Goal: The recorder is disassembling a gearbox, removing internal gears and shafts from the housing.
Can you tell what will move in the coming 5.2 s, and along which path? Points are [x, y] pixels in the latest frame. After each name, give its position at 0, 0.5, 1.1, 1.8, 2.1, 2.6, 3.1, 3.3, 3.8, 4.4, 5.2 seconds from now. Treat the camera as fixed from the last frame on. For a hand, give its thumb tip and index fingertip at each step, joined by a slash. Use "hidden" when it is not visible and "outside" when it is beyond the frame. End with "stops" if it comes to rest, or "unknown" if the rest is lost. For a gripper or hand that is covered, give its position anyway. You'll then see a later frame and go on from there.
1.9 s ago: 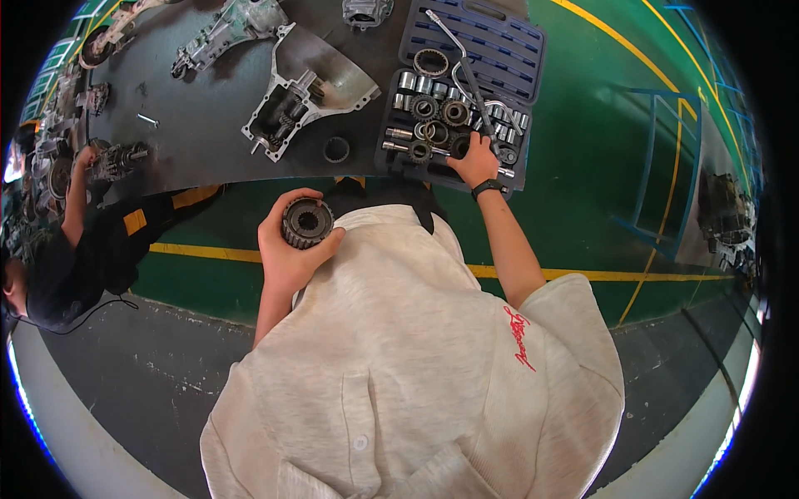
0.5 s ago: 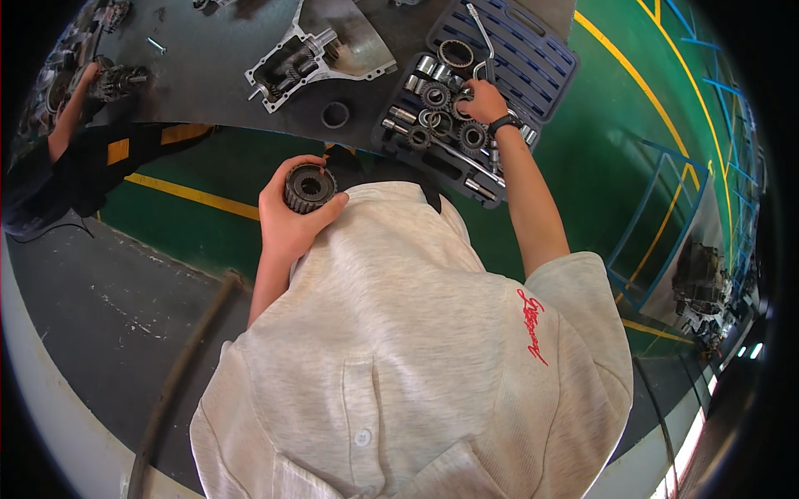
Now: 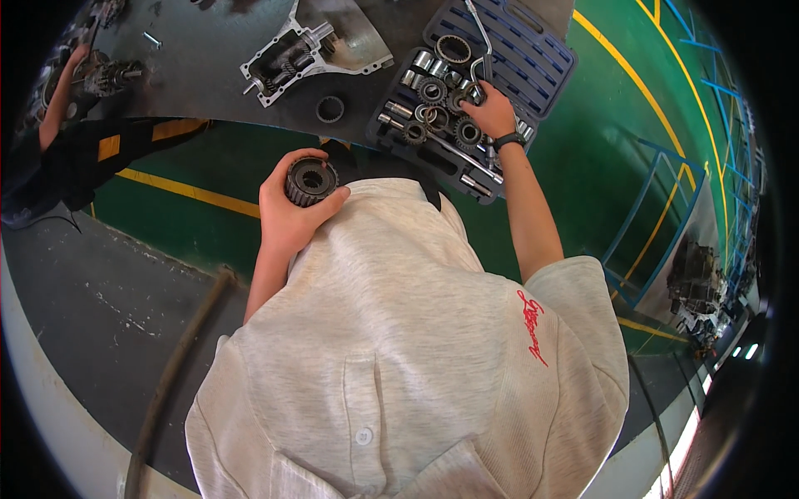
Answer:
dark splined synchronizer hub: [311, 181] [310, 176] [324, 163] [305, 149] [288, 151] [268, 151] [239, 183] [255, 186] [262, 191] [267, 189] [273, 199]
smaller dark splined hub: [458, 102] [458, 102] [490, 90] [301, 142] [297, 138] [456, 77] [477, 122] [476, 122] [464, 106] [466, 101] [446, 99]
left hand: [345, 194]/[325, 158] [345, 189]/[323, 155] [349, 180]/[334, 135] [316, 183]/[296, 74] [299, 185]/[274, 72] [274, 182]/[279, 125] [255, 201]/[250, 169] [271, 207]/[267, 174] [281, 214]/[273, 179] [286, 210]/[280, 175] [294, 215]/[284, 182]
right hand: [463, 108]/[477, 88] [452, 126]/[465, 102] [469, 98]/[477, 70] [308, 188]/[291, 99] [282, 173]/[301, 101] [421, 96]/[455, 61] [463, 131]/[488, 118] [461, 131]/[485, 117] [453, 114]/[474, 98] [455, 107]/[477, 95] [429, 89]/[440, 82]

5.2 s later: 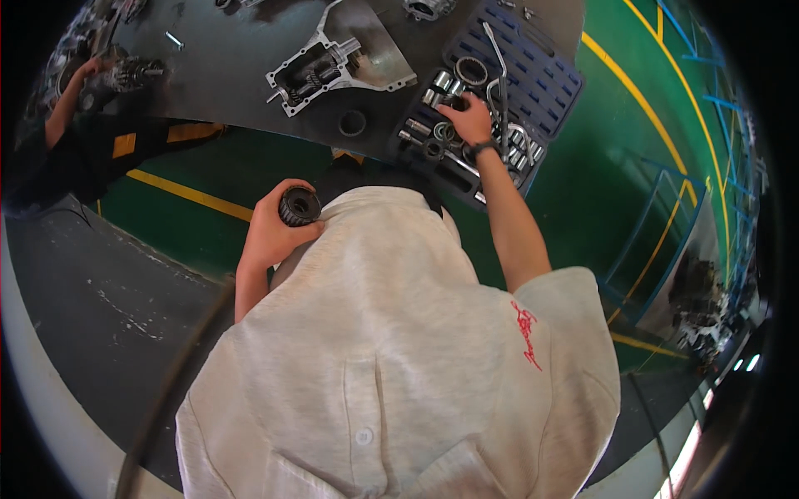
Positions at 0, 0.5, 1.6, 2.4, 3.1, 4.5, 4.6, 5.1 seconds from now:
dark splined synchronizer hub: [298, 207] [328, 181] [286, 183] [266, 148] [258, 150] [340, 178] [361, 168] [390, 169]
helical gear with shiny cone: [458, 104] [409, 157] [249, 188] [212, 142] [305, 103] [448, 108] stops
brass synchronizer ring: hidden hidden hidden hidden hidden hidden [483, 144] [421, 149]
left hand: [319, 224]/[310, 191] [342, 207]/[339, 160] [291, 218]/[292, 160] [280, 195]/[279, 132] [276, 188]/[265, 133] [361, 200]/[351, 165] [381, 193]/[373, 156] [409, 198]/[406, 151]
right hand: [444, 107]/[454, 101] [428, 150]/[401, 139] [273, 223]/[272, 147] [243, 158]/[284, 106] [340, 120]/[396, 87] [462, 132]/[474, 118] [471, 159]/[479, 149] [446, 145]/[437, 121]

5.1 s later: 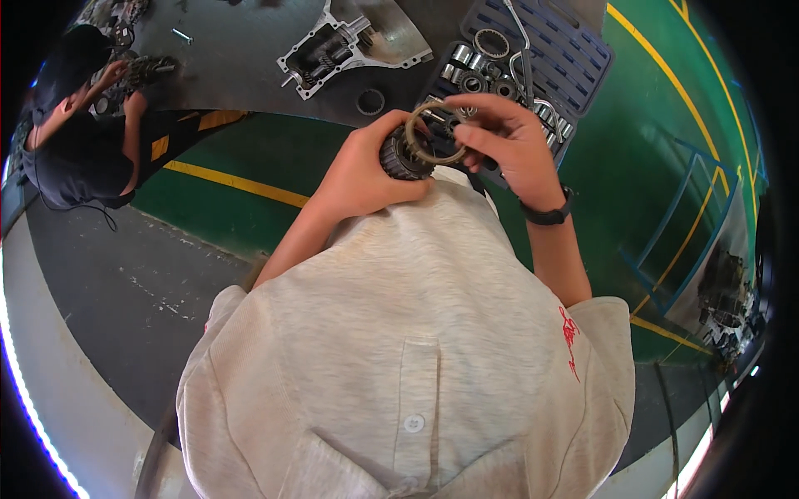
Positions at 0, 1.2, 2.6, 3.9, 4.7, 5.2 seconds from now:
dark splined synchronizer hub: [406, 153] [407, 147] [388, 150] [399, 156] [383, 150] [383, 156]
brass synchronizer ring: [437, 132] [407, 139] [513, 101] stops
brass synchronizer ring: [476, 111] [476, 111] [474, 113] [407, 154] [520, 113] [511, 122]
long steel gearbox shaft: [528, 82] [528, 82] [528, 82] [528, 82] [528, 82] [539, 105]
left hand: [426, 184]/[422, 134] [425, 178]/[416, 120] [416, 176]/[403, 137] [423, 188]/[410, 136] [413, 173]/[400, 136] [408, 176]/[395, 140]
right hand: [465, 127]/[454, 101] [419, 174]/[398, 155] [473, 129]/[474, 119] [422, 149]/[414, 133] [515, 107]/[524, 104] [527, 69]/[531, 76]

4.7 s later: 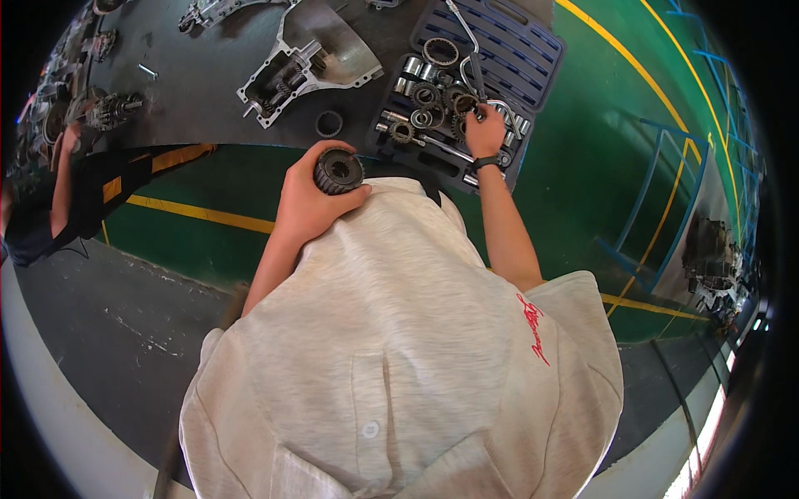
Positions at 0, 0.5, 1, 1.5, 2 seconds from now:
dark splined synchronizer hub: [337, 171] [337, 176] [282, 210] [235, 300] [273, 337]
long steel gearbox shaft: [481, 87] [491, 107] [543, 186] [422, 319] [449, 317]
left hand: [367, 190]/[352, 156] [363, 193]/[347, 160] [305, 226]/[295, 198] [236, 301]/[237, 287] [270, 337]/[266, 326]
right hand: [470, 113]/[479, 108] [479, 73]/[485, 80] [622, 141]/[594, 163] [514, 285]/[494, 309] [392, 331]/[424, 360]

